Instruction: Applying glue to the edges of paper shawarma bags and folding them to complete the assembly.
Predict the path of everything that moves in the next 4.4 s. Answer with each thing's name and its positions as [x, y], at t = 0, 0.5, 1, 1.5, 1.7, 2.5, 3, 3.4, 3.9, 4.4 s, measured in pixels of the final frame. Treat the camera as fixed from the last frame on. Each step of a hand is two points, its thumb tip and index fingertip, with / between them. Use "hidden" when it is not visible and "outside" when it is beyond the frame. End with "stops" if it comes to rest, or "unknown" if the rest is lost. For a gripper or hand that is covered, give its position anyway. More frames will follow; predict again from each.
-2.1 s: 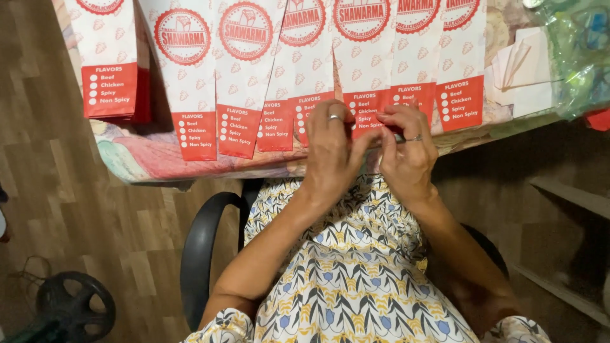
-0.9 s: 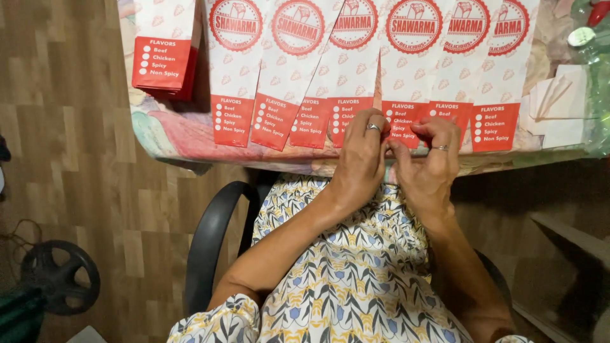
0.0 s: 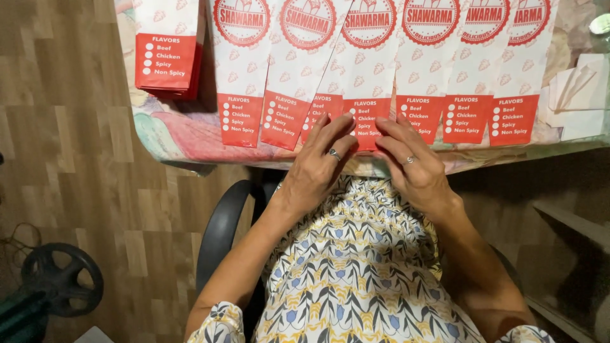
red and white shawarma paper bag: [301, 54] [301, 54] [301, 54] [301, 54] [301, 54] [301, 54] [301, 54] [315, 65] stops
red and white shawarma paper bag: [335, 69] [335, 69] [335, 69] [335, 69] [335, 69] [335, 69] [331, 69] [337, 90] [336, 86] [333, 87]
left hand: [358, 151]/[357, 141] [359, 150]/[354, 147] [355, 144]/[350, 145] [356, 141]/[356, 133] [363, 142]/[354, 129] [356, 141]/[354, 127] [307, 151]/[307, 131] [307, 152]/[306, 137] [308, 147]/[308, 135] [308, 147]/[305, 147]
right hand: [371, 151]/[372, 138] [378, 149]/[378, 145] [378, 141]/[385, 143] [383, 134]/[384, 134] [384, 133]/[385, 134] [381, 134]/[381, 132] [324, 154]/[322, 136] [325, 154]/[327, 145] [327, 153]/[329, 146] [328, 150]/[331, 148]

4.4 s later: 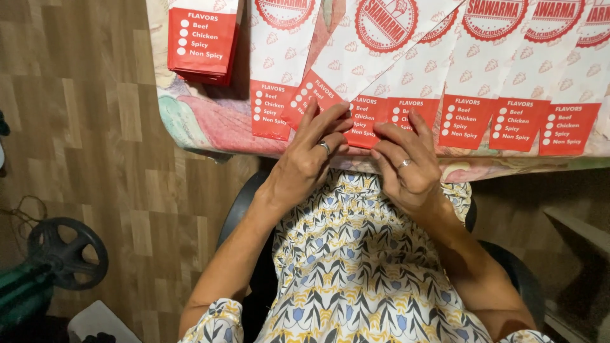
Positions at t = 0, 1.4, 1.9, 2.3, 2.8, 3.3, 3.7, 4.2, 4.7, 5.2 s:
red and white shawarma paper bag: [362, 49] [362, 49] [362, 49] [359, 48] [338, 35] [348, 46] stops
red and white shawarma paper bag: [389, 81] [393, 74] [391, 75] [380, 63] stops
left hand: [350, 144]/[346, 143] [341, 135]/[342, 127] [342, 138]/[348, 128] [318, 133]/[316, 104] [312, 148]/[313, 121] [304, 147]/[307, 134] [305, 145]/[305, 131] [305, 141]/[302, 140] [305, 132]/[300, 134] [310, 127]/[300, 120]
right hand: [371, 149]/[373, 147] [354, 137]/[371, 128] [371, 137]/[373, 129] [326, 137]/[332, 109] [323, 131]/[321, 104] [317, 154]/[319, 139] [315, 154]/[321, 144] [323, 149]/[325, 147] [324, 141]/[328, 145] [319, 131]/[326, 129]

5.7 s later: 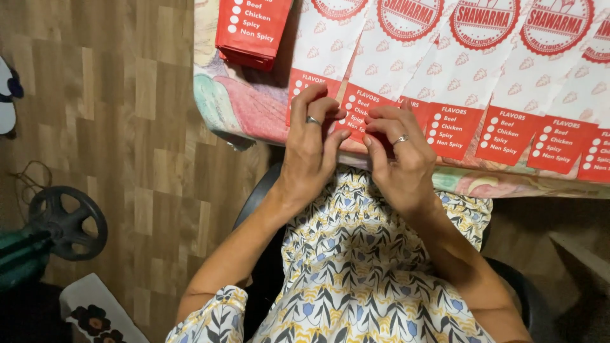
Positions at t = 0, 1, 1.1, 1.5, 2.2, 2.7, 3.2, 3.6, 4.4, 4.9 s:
left hand: [348, 127]/[338, 109] [336, 120]/[338, 105] [337, 121]/[340, 105] [335, 120]/[344, 108] [371, 131]/[372, 119] [298, 136]/[297, 117] [284, 137]/[287, 118] [280, 136]/[282, 134] [289, 124]/[278, 114] [297, 128]/[275, 112]
right hand: [366, 129]/[367, 126] [360, 139]/[366, 125] [353, 146]/[362, 126] [379, 161]/[383, 152] [388, 159]/[393, 152] [324, 154]/[327, 134] [300, 143]/[307, 134] [304, 143]/[309, 140] [297, 125]/[306, 122] [310, 130]/[309, 120]

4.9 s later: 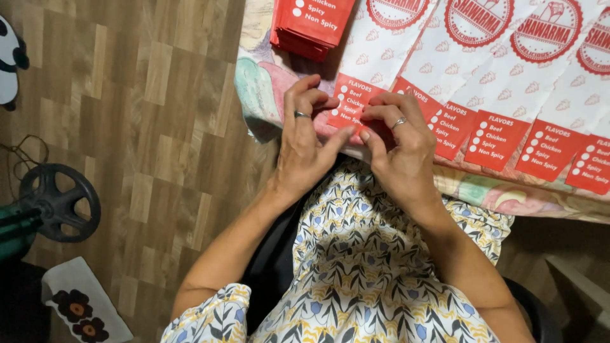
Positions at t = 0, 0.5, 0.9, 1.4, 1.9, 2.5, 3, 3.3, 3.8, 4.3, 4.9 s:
red and white shawarma paper bag: [383, 35] [385, 31] outside outside outside outside outside outside [395, 18] [392, 23] [396, 27]
red and white shawarma paper bag: [585, 77] [585, 77] [585, 77] [585, 77] [585, 77] [585, 77] [585, 77] [585, 77] [585, 77] [585, 77] [502, 65]
red and white shawarma paper bag: [596, 152] [596, 152] [596, 152] [596, 152] [596, 152] [596, 152] [596, 152] [596, 152] [596, 152] outside outside
left hand: [348, 122]/[328, 104] [334, 113]/[325, 98] [336, 118]/[347, 114] outside outside outside outside outside [432, 50]/[405, 31] [438, 52]/[394, 7] [471, 54]/[415, 0]
right hand: [360, 127]/[363, 115] [360, 130]/[368, 120] [387, 119]/[394, 88] outside outside outside outside outside outside outside [545, 102]/[575, 62]

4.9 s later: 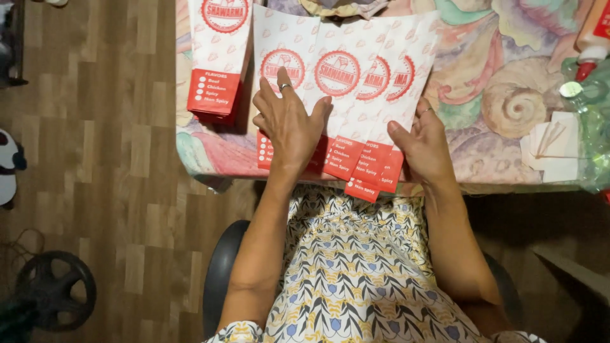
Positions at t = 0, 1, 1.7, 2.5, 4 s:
red and white shawarma paper bag: [280, 91] [304, 109] hidden hidden hidden
red and white shawarma paper bag: [332, 95] [403, 86] [362, 70] [399, 125] [395, 136]
left hand: [328, 102]/[280, 76] [296, 108]/[275, 71] [384, 85]/[362, 64] [365, 126]/[343, 93] [372, 132]/[362, 86]
right hand: [389, 123]/[400, 93] [382, 126]/[397, 100] [402, 143]/[450, 59] [459, 145]/[488, 132] [500, 150]/[501, 144]

